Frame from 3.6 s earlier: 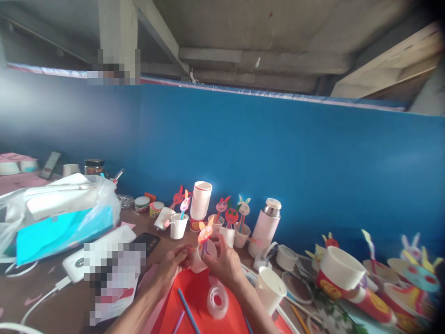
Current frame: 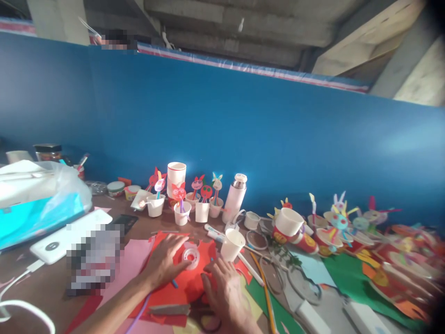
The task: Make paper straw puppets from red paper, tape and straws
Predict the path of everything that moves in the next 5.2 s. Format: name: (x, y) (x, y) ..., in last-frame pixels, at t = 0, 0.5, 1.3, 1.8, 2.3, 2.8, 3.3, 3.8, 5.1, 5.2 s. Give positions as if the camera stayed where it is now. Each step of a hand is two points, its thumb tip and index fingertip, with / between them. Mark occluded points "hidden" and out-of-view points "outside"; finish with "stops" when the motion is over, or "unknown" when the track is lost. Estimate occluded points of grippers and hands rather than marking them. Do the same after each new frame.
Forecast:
left hand: (188, 258)/(188, 237) (188, 267)/(195, 245) (191, 265)/(193, 238) (186, 249)/(185, 250) (187, 253)/(191, 252) (185, 249)/(187, 256) (184, 254)/(188, 260) (181, 242)/(185, 249) (172, 263)/(174, 261) (173, 262)/(176, 262)
right hand: (208, 274)/(206, 276) (195, 287)/(198, 288) (199, 269)/(197, 259) (195, 259)/(197, 255) (193, 261)/(197, 259) (190, 261)/(195, 262) (189, 259)/(194, 266) (193, 259)/(196, 255) unknown

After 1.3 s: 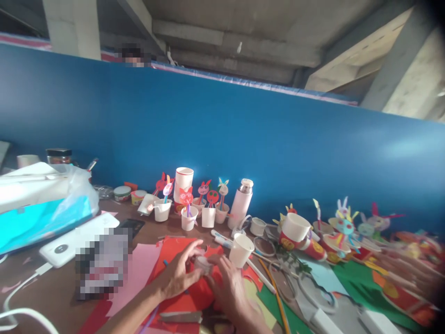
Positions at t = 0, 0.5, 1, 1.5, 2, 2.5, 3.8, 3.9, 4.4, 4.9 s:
clear tape roll: (202, 264) (203, 251) (205, 253) (202, 255) (202, 256) (201, 255) (205, 256) stops
short blue and purple straws: (186, 281) (186, 281) (186, 281) (186, 281) (186, 281) (186, 281) (186, 281) (186, 281) (186, 281) (191, 266)
left hand: (203, 268)/(202, 241) (197, 251)/(196, 252) (198, 255)/(201, 254) (197, 251)/(199, 258) (196, 255)/(199, 262) (192, 244)/(194, 252) (181, 267)/(183, 265) (182, 266)/(185, 266) (184, 243)/(182, 248) (172, 243)/(172, 248)
right hand: (209, 273)/(207, 263) (205, 262)/(207, 258) stops

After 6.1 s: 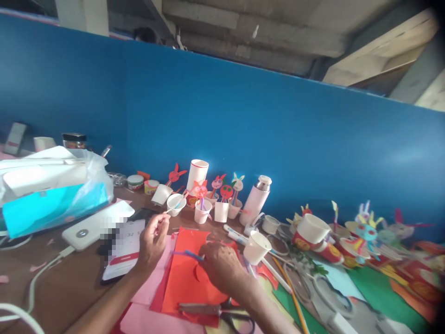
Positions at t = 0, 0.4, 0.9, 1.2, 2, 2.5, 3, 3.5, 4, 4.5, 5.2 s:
short blue and purple straws: (189, 255) (202, 243) (214, 232) stops
paper cup with pink rabbit puppet on blue straw: (176, 204) (176, 204) (175, 211) (170, 218) (170, 221) (176, 203) (173, 202) (171, 203) (165, 203) (166, 205) (173, 202)
left hand: (169, 220)/(170, 219) (171, 223)/(173, 223) (165, 220)/(168, 221) (171, 224)/(168, 211) (169, 219)/(174, 211) (156, 217)/(156, 215) (168, 224)/(171, 223) (168, 224)/(172, 224) (168, 224)/(172, 224) (168, 223)/(173, 225) (170, 223)/(175, 227)
right hand: (203, 260)/(202, 260) (209, 231)/(205, 230) (184, 210)/(186, 210) (185, 212)/(184, 215) (188, 216)/(190, 216) (176, 207)/(182, 203) (172, 205)/(180, 200) (173, 207)/(180, 202) (169, 207)/(175, 203) (167, 208)/(173, 205) (173, 208)/(180, 208)

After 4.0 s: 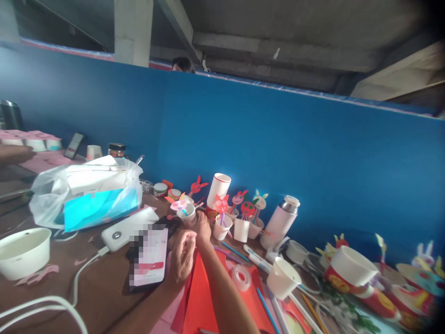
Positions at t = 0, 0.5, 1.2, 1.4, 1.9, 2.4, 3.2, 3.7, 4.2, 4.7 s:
paper cup with pink rabbit puppet on blue straw: (187, 213) (188, 215) (194, 212) stops
black-handled scissors: outside outside outside outside outside outside outside outside (269, 328) outside
left hand: (194, 236)/(196, 236) (194, 236)/(197, 238) (195, 236)/(199, 241) (195, 237)/(200, 242) (214, 256)/(213, 265) (225, 284)/(218, 296) (226, 298)/(233, 290) (232, 309)/(229, 307) (223, 303)/(223, 307) (223, 304)/(219, 312)
right hand: (191, 218)/(196, 214) (189, 218)/(194, 216) (195, 219)/(201, 219) (195, 220)/(201, 220) (250, 264)/(246, 265) (283, 293)/(282, 309) (263, 308)/(261, 318) outside outside (282, 333)/outside

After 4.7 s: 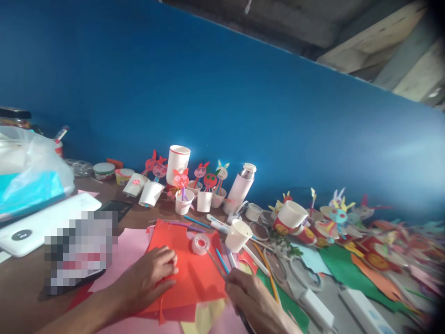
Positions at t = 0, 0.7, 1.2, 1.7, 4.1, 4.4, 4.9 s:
black-handled scissors: (235, 295) (188, 266) (215, 277) (213, 306) (206, 301) stops
white marker pen: (232, 261) (232, 261) (232, 261) (232, 261) (206, 235) (198, 231) (203, 224)
left hand: (175, 276)/(172, 284) (180, 273)/(176, 283) (163, 239)/(162, 252) (149, 234)/(148, 244) (150, 222)/(157, 217) (155, 227)/(161, 215) (158, 233)/(163, 227)
right hand: (229, 283)/(231, 296) (190, 263)/(184, 275) (215, 268)/(210, 281) (226, 308)/(221, 311) (205, 245)/(206, 244) (205, 238)/(200, 238) (207, 232)/(204, 234)

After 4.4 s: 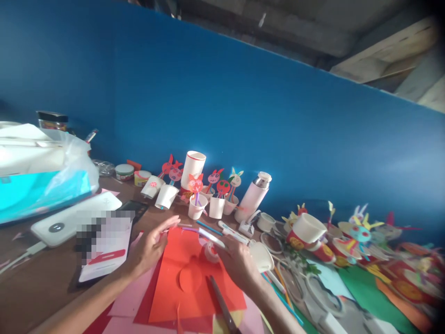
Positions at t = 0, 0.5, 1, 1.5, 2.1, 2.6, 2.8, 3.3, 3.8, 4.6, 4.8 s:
clear tape roll: (212, 251) (212, 251) (212, 251) (206, 243) (203, 262) stops
short blue and purple straws: (204, 226) (204, 226) (204, 226) (204, 226) (204, 226) (204, 226) (204, 226) (204, 226) (201, 228) (197, 225) (181, 229)
white marker pen: (212, 238) (217, 231) (206, 252) (197, 245) (263, 234) (251, 254) (255, 256) (160, 264) (151, 256) (150, 254) (149, 253)
empty white paper cup: (261, 256) (261, 256) (261, 256) (261, 256) (253, 245) (245, 244) stops
left hand: (174, 229)/(178, 217) (176, 236)/(180, 230) (188, 304)/(189, 294) (189, 319)/(179, 312) (189, 312)/(186, 305) (191, 311)/(185, 309) (190, 310)/(187, 307) (174, 236)/(186, 240) (167, 225)/(176, 240) (177, 231)/(177, 239) (179, 234)/(174, 236)
right hand: (220, 244)/(214, 244) (222, 239)/(218, 241) (209, 255)/(220, 248) (207, 252)/(210, 235) (263, 241)/(262, 245) (263, 257)/(254, 250) (266, 257)/(255, 239) (184, 254)/(180, 261) (216, 231)/(212, 231) (208, 233)/(203, 235) (192, 242)/(189, 247)

